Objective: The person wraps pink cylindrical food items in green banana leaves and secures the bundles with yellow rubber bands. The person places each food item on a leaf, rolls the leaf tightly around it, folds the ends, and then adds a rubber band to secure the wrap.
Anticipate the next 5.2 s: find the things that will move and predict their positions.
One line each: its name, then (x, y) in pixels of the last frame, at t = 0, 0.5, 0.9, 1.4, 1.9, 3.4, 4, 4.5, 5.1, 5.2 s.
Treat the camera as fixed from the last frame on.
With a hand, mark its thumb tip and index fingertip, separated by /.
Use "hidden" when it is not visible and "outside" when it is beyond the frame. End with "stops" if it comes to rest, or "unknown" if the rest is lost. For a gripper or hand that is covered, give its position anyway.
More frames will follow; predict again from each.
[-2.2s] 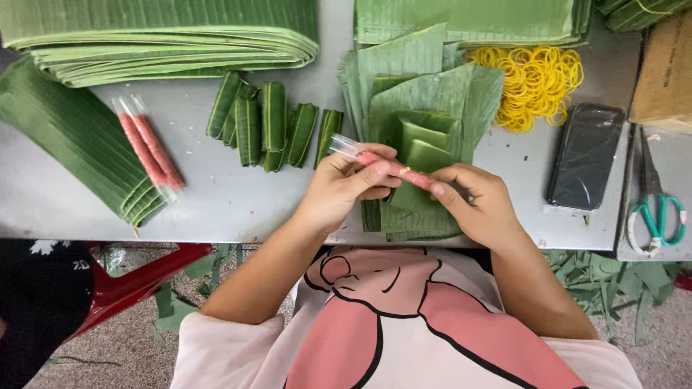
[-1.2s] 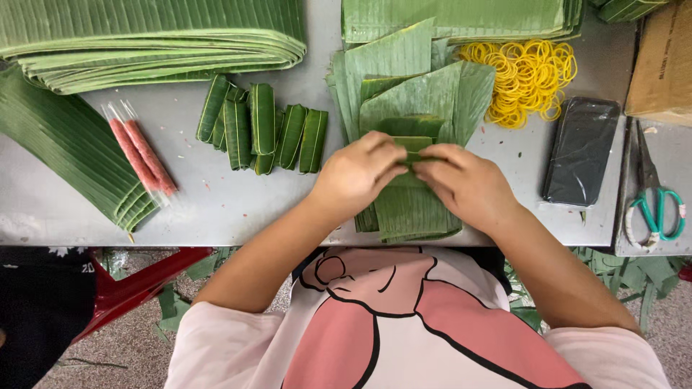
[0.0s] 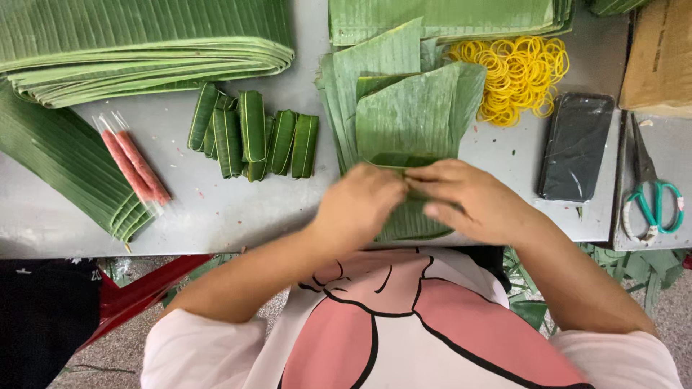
banana leaf wrapper: (407, 140) (404, 137) (401, 143) (403, 128) (400, 100) (425, 200) (426, 204) (436, 202) (419, 183) (421, 182)
left hand: (398, 205)/(402, 190) (397, 202)/(398, 183) (393, 175)/(391, 159) (389, 151)/(392, 132) (388, 116)/(391, 68) (404, 210)/(425, 160) (404, 241)/(424, 152) (422, 233)/(434, 154) (412, 227)/(412, 135) (414, 227)/(414, 134)
right hand: (423, 200)/(410, 181) (408, 206)/(410, 181) (408, 186)/(407, 160) (416, 158)/(407, 133) (403, 125)/(412, 79) (420, 217)/(412, 187) (444, 165)/(433, 143) (455, 175)/(446, 155) (532, 111)/(536, 111) (537, 108)/(543, 109)

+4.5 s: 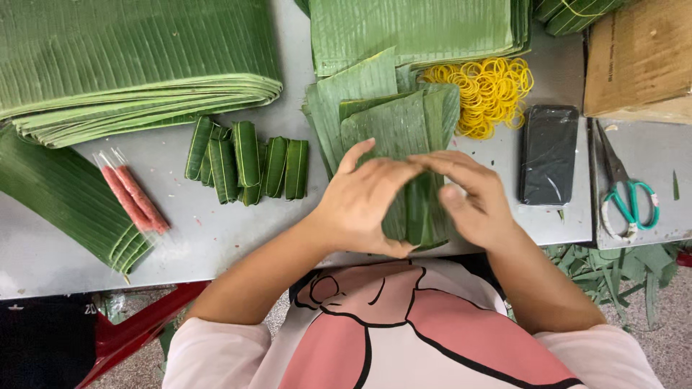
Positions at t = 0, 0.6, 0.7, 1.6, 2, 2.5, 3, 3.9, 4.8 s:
banana leaf wrapper: (419, 209) (402, 191) (404, 191) (404, 152) (380, 155) (399, 188) (405, 206) (218, 173) (217, 172)
yellow rubber band: hidden hidden (509, 115) (415, 196) (392, 189) (394, 193) (413, 211) hidden hidden
large banana leaf sheet: hidden hidden hidden hidden hidden (418, 29) (418, 29) (418, 29) (405, 39)
left hand: (412, 239)/(414, 164) (402, 234)/(394, 148) (404, 234)/(396, 147) (409, 201)/(391, 116) (383, 173)/(403, 124) (426, 217)/(390, 143) (412, 255)/(417, 158) (299, 197)/(295, 153) (351, 161)/(358, 120)
right hand: (438, 183)/(429, 165) (508, 119)/(512, 119) (512, 116)/(517, 117) (433, 220)/(428, 216) (404, 226)/(408, 206) (438, 192)/(408, 140) (430, 186)/(409, 170) (469, 129)/(478, 123) (444, 129)/(436, 115)

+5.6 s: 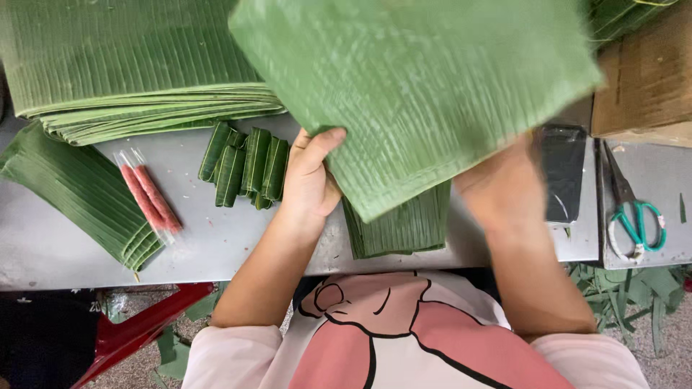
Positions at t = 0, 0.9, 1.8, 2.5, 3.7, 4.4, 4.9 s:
large banana leaf sheet: (411, 92) (380, 105) (377, 165) (388, 161) stops
narrow pale banana leaf strip: hidden hidden hidden (278, 126) (317, 114) (304, 131) (295, 143)
banana leaf wrapper sheet: hidden hidden (430, 33) (430, 33) (499, 6) (368, 107) (259, 72)
left hand: (339, 132)/(343, 110) (344, 138)/(349, 117) (392, 179)/(374, 141) (289, 127)/(281, 93) (332, 124)/(337, 99) (325, 104)/(333, 90) (222, 69)/(219, 54)
right hand: (521, 111)/(499, 82) (392, 217)/(396, 166) (476, 217)/(462, 229) (557, 255)/(556, 224) outside (488, 153)/(470, 165) (624, 231)/(606, 228)

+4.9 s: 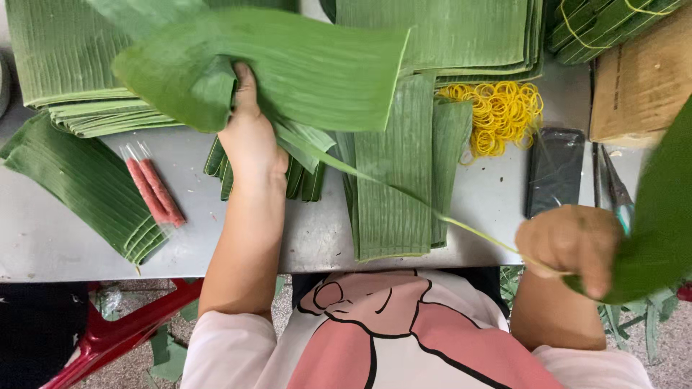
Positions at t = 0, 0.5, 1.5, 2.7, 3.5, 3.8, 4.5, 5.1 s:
pink food stick in clear plastic: (146, 191) (146, 191) (146, 191) (146, 191) (146, 191) (146, 191) (143, 178) (179, 180)
narrow pale banana leaf strip: (303, 143) (369, 196) (340, 167) hidden hidden hidden hidden hidden
banana leaf wrapper sheet: (270, 70) (371, 108) (310, 97) (337, 118) (396, 155) stops
small dark banana leaf piece: hidden hidden hidden hidden (421, 217) (381, 233) (416, 140) (397, 167)
thin banana leaf edge strip: (395, 189) (518, 195) (490, 217) hidden hidden hidden hidden hidden
left hand: (235, 65)/(231, 50) (329, 126)/(354, 104) (288, 83)/(284, 70) (385, 144)/(390, 132) (417, 197)/(423, 202) (394, 210)/(398, 200) (143, 159)/(131, 172) (186, 174)/(171, 162)
right hand: (627, 241)/(609, 238) (430, 214)/(431, 175) outside (433, 232)/(427, 236) (514, 193)/(497, 178) (407, 258)/(405, 201) (433, 185)/(415, 163) (385, 224)/(381, 184)

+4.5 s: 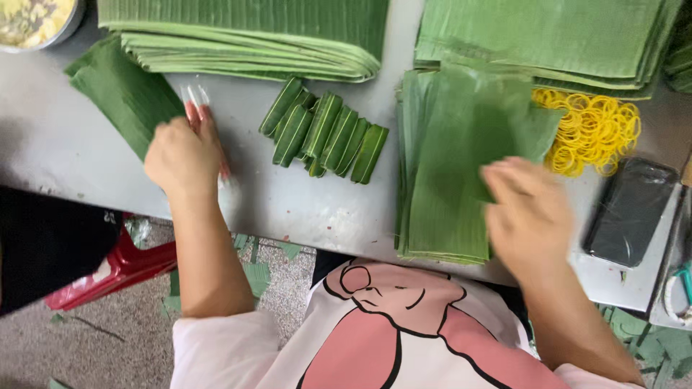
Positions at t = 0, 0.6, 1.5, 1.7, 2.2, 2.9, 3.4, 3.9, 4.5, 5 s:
pink food stick in clear plastic: (199, 130) (241, 139) (477, 187) (486, 187) hidden hidden hidden hidden hidden hidden
banana leaf wrapper sheet: (460, 168) (460, 168) (460, 168) (460, 168) (460, 168) (460, 168) (476, 169) (473, 161) (467, 157) (474, 137)
small dark banana leaf piece: (492, 146) (460, 171) (456, 169) (462, 165) (463, 157) (455, 162) (443, 194) (455, 173) hidden hidden
left hand: (202, 111)/(188, 122) (246, 135)/(233, 120) (430, 179)/(416, 182) (440, 207)/(440, 184) (447, 190)/(453, 173) (422, 243)/(430, 231) (421, 246)/(437, 228) (446, 186)/(457, 148) (445, 168)/(443, 157) (444, 151)/(455, 128)
right hand: (498, 197)/(487, 171) (433, 226)/(438, 184) (484, 197)/(495, 206) (462, 210)/(470, 191) (461, 200)/(466, 178) (463, 186)/(466, 163) (462, 257)/(461, 197) (451, 214)/(459, 184) (455, 197)/(459, 166) (462, 162)/(468, 132)

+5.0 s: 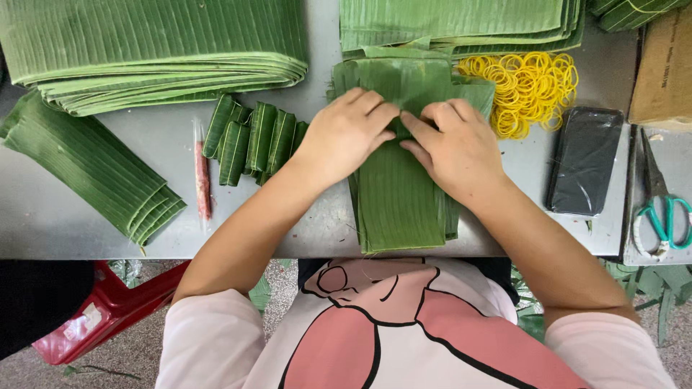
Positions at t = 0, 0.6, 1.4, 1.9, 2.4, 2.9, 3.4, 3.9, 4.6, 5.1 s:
banana leaf wrapper sheet: (400, 121) (399, 72) (418, 178) (434, 182) (438, 213) (429, 192) (447, 236) (424, 205) (415, 174) (383, 145)
yellow rubber band: hidden hidden hidden hidden (489, 142) (489, 142) (489, 142) (488, 145) (425, 201) (403, 188)
left hand: (386, 139)/(391, 114) (378, 93)/(385, 39) (418, 179)/(425, 154) (427, 232)/(430, 142) (421, 227)/(446, 168) (424, 223)/(428, 158) (429, 268)/(455, 192) (417, 251)/(412, 152) (412, 225)/(409, 133) (393, 160)/(405, 127)
right hand: (406, 146)/(405, 116) (397, 94)/(411, 48) (424, 233)/(436, 165) (431, 225)/(434, 157) (427, 228)/(424, 210) (434, 244)/(439, 186) (464, 198)/(453, 195) (485, 154)/(488, 148) (450, 236)/(443, 220) (417, 240)/(421, 222)

